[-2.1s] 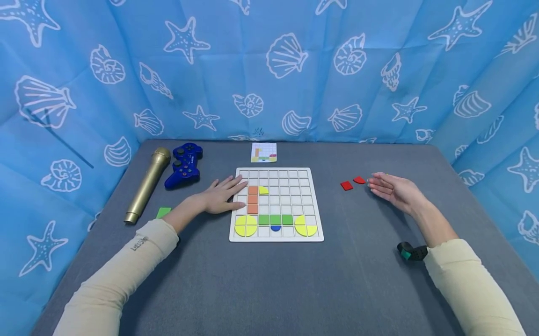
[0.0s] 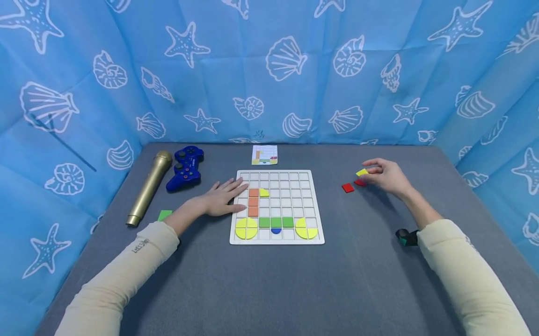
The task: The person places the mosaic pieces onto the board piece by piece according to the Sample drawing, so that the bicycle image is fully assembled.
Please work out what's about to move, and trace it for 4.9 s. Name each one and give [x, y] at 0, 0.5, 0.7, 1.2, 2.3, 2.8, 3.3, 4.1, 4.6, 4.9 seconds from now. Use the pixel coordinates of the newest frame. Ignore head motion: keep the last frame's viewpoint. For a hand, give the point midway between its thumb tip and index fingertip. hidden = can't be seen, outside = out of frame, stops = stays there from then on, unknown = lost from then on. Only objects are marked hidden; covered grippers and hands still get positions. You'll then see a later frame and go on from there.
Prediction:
yellow quarter-circle mosaic piece: [362, 173] [337, 189] [328, 198] [317, 211] [311, 223] stops
right hand: [367, 171] [341, 189] [332, 197] [319, 212] [314, 216] [319, 208] [359, 173] [370, 173] [364, 179] [364, 180]

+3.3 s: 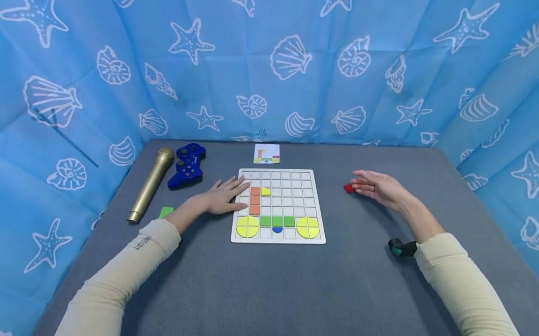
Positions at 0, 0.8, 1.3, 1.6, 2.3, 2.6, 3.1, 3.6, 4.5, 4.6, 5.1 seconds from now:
red quarter-circle mosaic piece: [363, 182] [363, 182] [362, 182] [362, 181] [358, 178] [346, 179] [322, 192] [305, 203] [301, 210] stops
right hand: [361, 173] [373, 174] [367, 180] [366, 180] [360, 177] [348, 181] [327, 191] [311, 201] [307, 206] stops

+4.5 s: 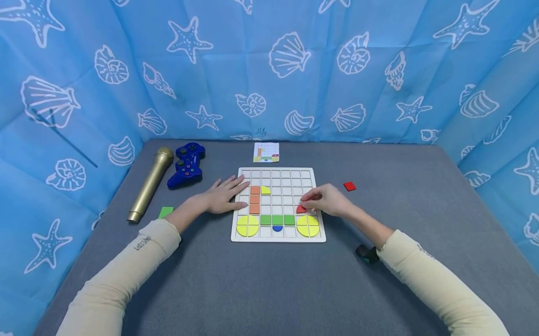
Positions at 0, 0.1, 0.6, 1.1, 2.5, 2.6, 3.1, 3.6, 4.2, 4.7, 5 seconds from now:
right hand: [307, 204] [307, 203] [306, 201] [306, 201] [301, 201] [303, 199] [323, 172] [345, 157] [350, 172] [352, 186] [352, 186]

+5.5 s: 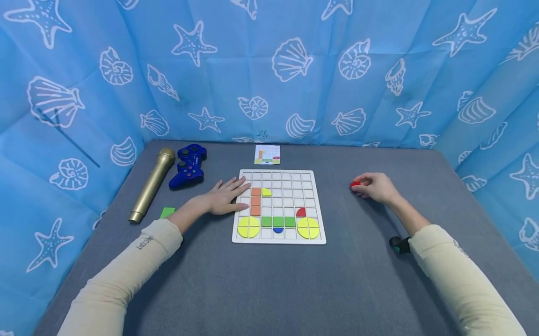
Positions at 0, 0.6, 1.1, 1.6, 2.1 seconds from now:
red square mosaic piece: [355, 184] [325, 200] [315, 209] stops
right hand: [358, 186] [332, 200] [320, 208] [317, 209] [316, 196]

